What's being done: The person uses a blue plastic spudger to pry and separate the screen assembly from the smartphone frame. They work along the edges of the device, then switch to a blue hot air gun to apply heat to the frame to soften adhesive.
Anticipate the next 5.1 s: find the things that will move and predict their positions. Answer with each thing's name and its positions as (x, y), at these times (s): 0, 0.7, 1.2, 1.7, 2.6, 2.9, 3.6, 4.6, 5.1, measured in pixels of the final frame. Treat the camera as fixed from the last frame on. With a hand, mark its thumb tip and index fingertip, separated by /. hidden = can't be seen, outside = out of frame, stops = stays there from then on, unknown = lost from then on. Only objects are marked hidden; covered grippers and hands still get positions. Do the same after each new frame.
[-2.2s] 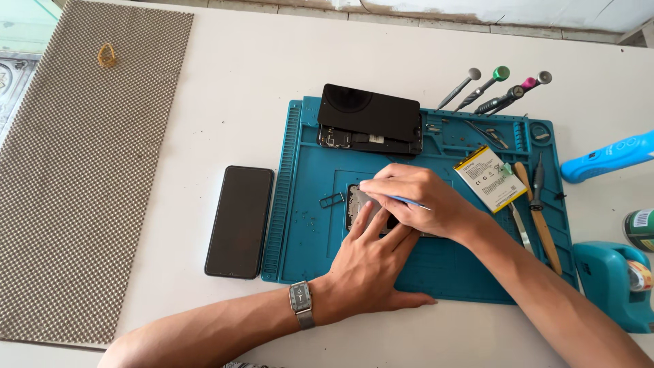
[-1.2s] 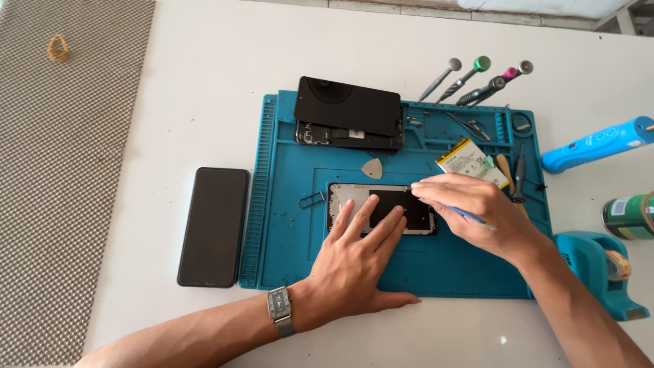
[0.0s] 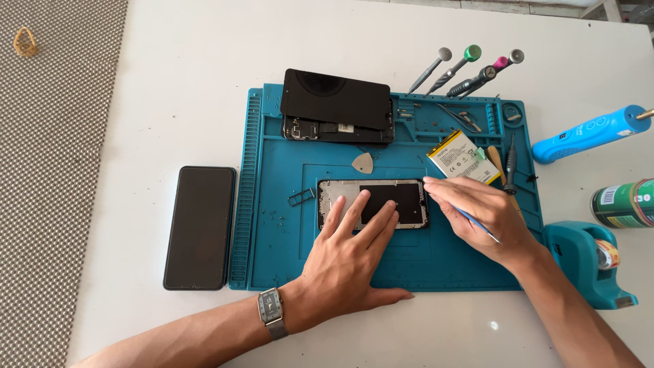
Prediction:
blue spudger tool: (467, 216) (474, 215) (472, 201) (476, 196) (491, 214) (487, 210) (474, 199) (474, 194) (468, 198)
right hand: (438, 199)/(429, 184) (439, 198)/(430, 184) (441, 190)/(439, 182) (441, 185)/(440, 181) (457, 228)/(444, 220) (451, 227)/(441, 221) (439, 221)/(434, 221) (440, 217)/(433, 219) (431, 220)/(426, 220)

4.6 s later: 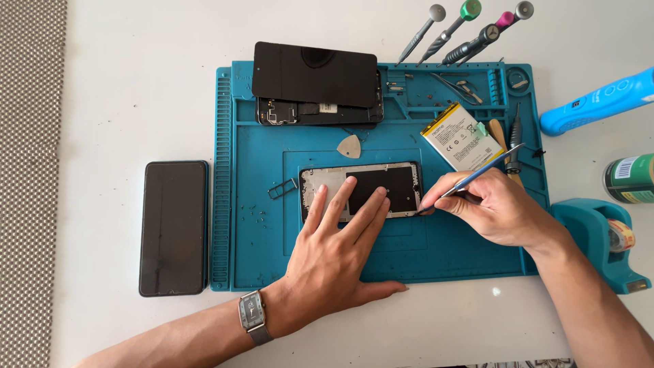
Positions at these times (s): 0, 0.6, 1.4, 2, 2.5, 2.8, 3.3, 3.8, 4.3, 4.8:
blue spudger tool: (471, 177) (464, 181) (463, 173) (416, 183) (372, 224) (370, 223) (388, 175) (499, 196) (495, 211) (491, 208)
silver and black smartphone frame: (360, 192) (358, 194) (355, 195) (400, 197) (384, 221) (384, 222) (367, 202) (372, 201) stops
left hand: (402, 295)/(380, 207) (401, 296)/(379, 208) (399, 298)/(376, 209) (397, 324)/(358, 315) (396, 334)/(346, 333) (394, 344)/(344, 339) (392, 296)/(380, 223) (394, 301)/(381, 225) (391, 298)/(383, 225) (393, 297)/(387, 223)
right hand: (433, 204)/(426, 205) (423, 207)/(418, 207) (433, 198)/(434, 203) (386, 237)/(437, 208) (405, 214)/(389, 200) (404, 229)/(380, 198) (399, 193)/(419, 177) (448, 179)/(447, 165) (451, 189)/(447, 180) (450, 189)/(448, 183)

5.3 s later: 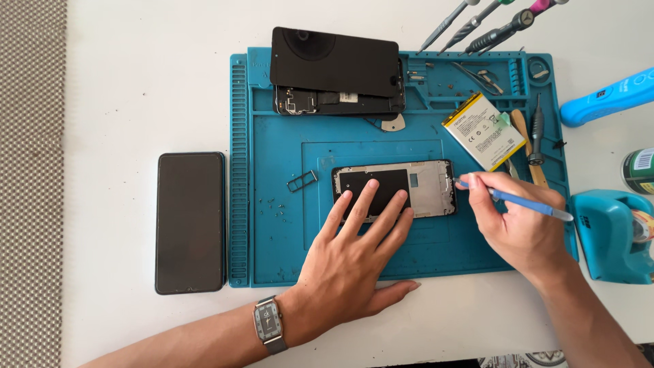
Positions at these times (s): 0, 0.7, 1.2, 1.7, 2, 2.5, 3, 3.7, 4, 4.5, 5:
blue spudger tool: (516, 199) (516, 183) (514, 191) (511, 194) (500, 202) (505, 202) (500, 203) (443, 212) (423, 213) (394, 209) (391, 205)
silver and black smartphone frame: (393, 190) (394, 191) (393, 190) (393, 191) (392, 191) (394, 193) (392, 192) (389, 194) (383, 196) (377, 200) (375, 200)
left hand: (415, 289)/(408, 215) (414, 287)/(406, 216) (414, 287)/(406, 216) (415, 287)/(406, 215) (415, 290)/(406, 216) (415, 290)/(405, 217) (415, 291)/(404, 218) (413, 292)/(402, 218) (411, 293)/(398, 218) (408, 293)/(394, 225) (409, 293)/(394, 225)
right hand: (472, 180)/(470, 175) (472, 168)/(470, 166) (463, 171)/(462, 158) (458, 175)/(455, 159) (453, 181)/(445, 167) (457, 179)/(452, 168) (452, 182)/(446, 168) (418, 191)/(400, 177) (395, 192)/(376, 175) (363, 192)/(346, 173) (365, 189)/(340, 171)

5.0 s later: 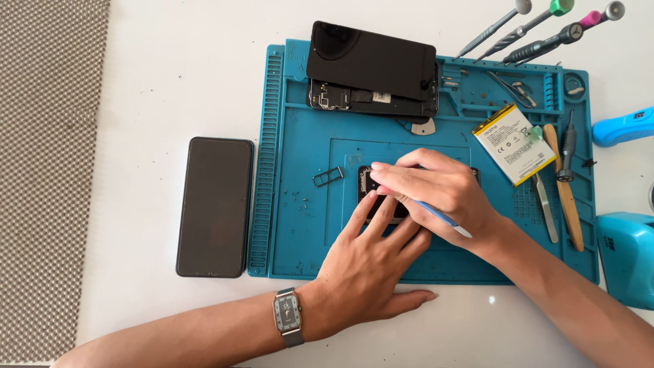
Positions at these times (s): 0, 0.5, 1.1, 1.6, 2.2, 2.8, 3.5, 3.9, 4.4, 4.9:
blue spudger tool: (427, 208) (426, 210) (524, 220) (557, 192) (557, 188) (567, 171) (566, 166) (571, 170) (566, 169) (566, 171)
silver and black smartphone frame: (405, 201) (406, 203) (422, 196) (422, 195) stops
left hand: (433, 299)/(423, 228) (433, 301)/(424, 228) (437, 300)/(435, 221) (439, 300)/(433, 221) (439, 298)/(435, 220) (441, 301)/(443, 220) stops
right hand: (399, 189)/(377, 168) (396, 192)/(378, 171) (490, 192)/(475, 173) (506, 177)/(502, 169) (510, 173)/(503, 169) (517, 165)/(500, 167) (519, 162)/(501, 169) (522, 163)/(503, 169) (518, 169)/(501, 177) (517, 168)/(501, 174)

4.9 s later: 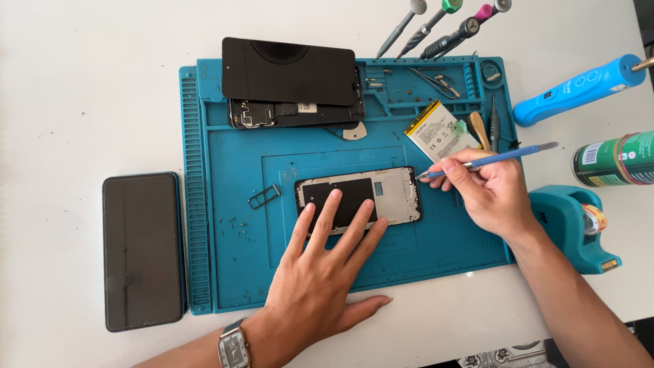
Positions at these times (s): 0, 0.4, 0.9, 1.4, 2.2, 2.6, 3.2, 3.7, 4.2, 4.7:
blue spudger tool: (487, 160) (489, 163) (485, 164) (486, 166) (487, 165) (487, 170) (482, 174) (479, 177) hidden hidden
right hand: (445, 164)/(434, 171) (447, 165)/(434, 171) (445, 168)/(433, 173) (446, 169)/(434, 174) (444, 174)/(432, 181) (444, 177)/(434, 184) (444, 180)/(437, 191) (441, 183)/(436, 195) (616, 356)/(551, 348) outside

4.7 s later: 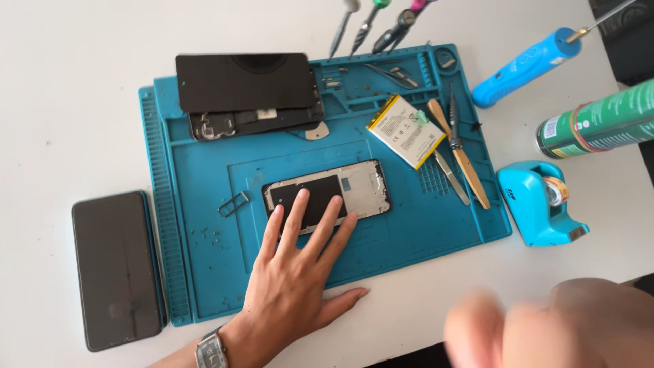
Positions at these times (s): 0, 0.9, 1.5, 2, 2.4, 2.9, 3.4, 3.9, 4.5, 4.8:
blue spudger tool: hidden (316, 160) (321, 176) (316, 186) (348, 188) (420, 173) (434, 167) (430, 178) (408, 197) (411, 198)
silver and black smartphone frame: (326, 198) (315, 200) (313, 200) (313, 202) (319, 197) (326, 193) (326, 191) (326, 191) (328, 196) (327, 196)
left hand: (367, 293)/(350, 219) (358, 298)/(343, 217) (361, 297)/(344, 212) (361, 296)/(344, 215) (358, 293)/(341, 210) (365, 287)/(349, 210) stops
right hand: outside (287, 179)/(276, 177) (286, 187)/(270, 177) (284, 190)/(260, 178) (316, 182)/(292, 168) (378, 166)/(369, 157) (394, 161)/(389, 152) (389, 161)/(385, 150) (375, 180)/(363, 170) (379, 182)/(366, 172)

